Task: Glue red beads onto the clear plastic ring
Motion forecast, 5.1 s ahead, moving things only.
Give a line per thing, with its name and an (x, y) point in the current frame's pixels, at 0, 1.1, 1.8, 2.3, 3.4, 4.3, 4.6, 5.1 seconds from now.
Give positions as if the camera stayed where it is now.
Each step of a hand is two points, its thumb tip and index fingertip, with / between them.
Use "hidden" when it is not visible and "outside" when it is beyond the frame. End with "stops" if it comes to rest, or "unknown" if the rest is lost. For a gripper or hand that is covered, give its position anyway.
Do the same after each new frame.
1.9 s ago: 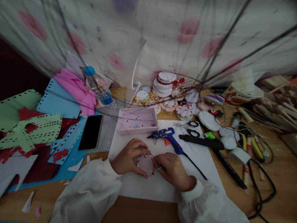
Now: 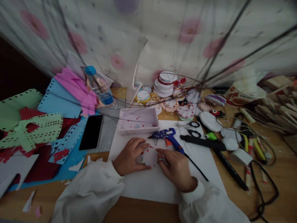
teal tweezers: (161, 159) (163, 155) (179, 149) (166, 155) (162, 157) (183, 154) (188, 143) (151, 121)
pink rectangular bead tray: (139, 121) (139, 121) (139, 121) (139, 121) (139, 121) (139, 121) (136, 123) (135, 127)
left hand: (151, 170)/(151, 146) (150, 172)/(153, 143) (135, 143)/(133, 150) (143, 153)/(140, 158) (145, 154)/(142, 159) (126, 136)/(126, 130) (124, 135)/(126, 138) (124, 141)/(128, 140)
right hand: (162, 157)/(157, 152) (164, 154)/(160, 154) (173, 147)/(169, 154) (159, 155)/(167, 162) (155, 157)/(162, 165) (179, 150)/(169, 148) (204, 126)/(184, 134) (143, 117)/(143, 123)

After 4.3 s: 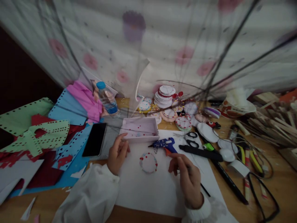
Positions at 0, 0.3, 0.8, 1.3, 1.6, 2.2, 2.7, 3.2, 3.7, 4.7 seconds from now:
teal tweezers: (182, 163) (185, 152) (152, 130) (151, 134) (142, 140) (151, 132) (139, 140) (140, 140) (144, 136) (163, 150)
pink rectangular bead tray: (140, 129) (139, 131) (138, 135) (138, 134) stops
left hand: (129, 144)/(129, 138) (127, 142)/(128, 146) (127, 148)/(130, 148) (126, 148)/(130, 147) (126, 148)/(131, 147) (126, 148)/(130, 147) (125, 149)/(130, 148) (127, 148)/(131, 147) (126, 148)/(130, 147) (129, 151)/(134, 150)
right hand: (177, 159)/(169, 156) (199, 136)/(182, 143) (146, 127)/(145, 132) (145, 136)/(145, 136) (135, 143)/(135, 143) (146, 134)/(146, 133) (136, 142)/(136, 143) (136, 141)/(136, 141) (140, 138)/(140, 138) (155, 150)/(156, 149)

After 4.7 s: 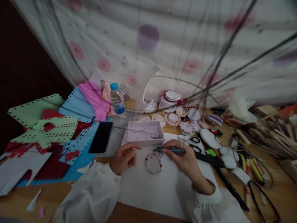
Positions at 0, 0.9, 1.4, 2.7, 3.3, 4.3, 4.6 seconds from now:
teal tweezers: (171, 150) (165, 166) (168, 164) (169, 164) (168, 164) (164, 167) (164, 168)
left hand: (137, 150)/(140, 149) (148, 161)/(150, 161) (148, 159)/(148, 164) (147, 156)/(149, 160) (144, 150)/(148, 158) (148, 159)/(151, 160) (149, 160)/(151, 160)
right hand: (163, 149)/(164, 149) (163, 164)/(162, 165) (166, 163)/(167, 161) (166, 162)/(166, 161) (166, 162)/(167, 162) (161, 170)/(159, 168) (161, 170)/(159, 170)

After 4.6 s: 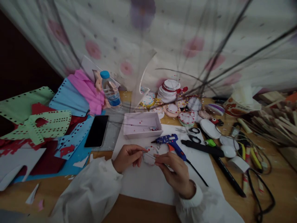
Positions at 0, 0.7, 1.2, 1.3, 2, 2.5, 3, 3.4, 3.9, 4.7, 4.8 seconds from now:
teal tweezers: (160, 160) (161, 159) (164, 156) (166, 161) (134, 166) (128, 169) (132, 170) stops
left hand: (145, 153)/(148, 152) (145, 154)/(148, 153) (145, 154)/(148, 154) (146, 155)/(149, 159) (137, 147)/(137, 156) (137, 152)/(133, 161) (143, 156)/(136, 165) stops
right hand: (157, 163)/(155, 163) (159, 161)/(158, 163) (164, 157)/(163, 157) (163, 159)/(162, 160) (153, 183)/(150, 165) (168, 148)/(175, 144) (168, 150)/(178, 143) (167, 152)/(176, 146) stops

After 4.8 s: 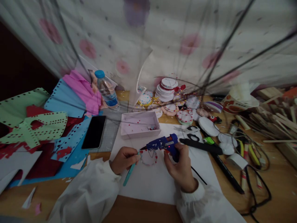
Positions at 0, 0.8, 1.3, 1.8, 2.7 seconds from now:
teal tweezers: (130, 171) (130, 171) (133, 171) (143, 177) (167, 164)
left hand: (140, 157)/(134, 165) (140, 156)/(134, 164) (140, 154)/(138, 165) (145, 155)/(145, 168) (149, 170)/(147, 142)
right hand: (167, 152)/(173, 146) (166, 152)/(172, 147) (167, 146)/(173, 140) (148, 174)/(145, 169) (164, 160)/(162, 161)

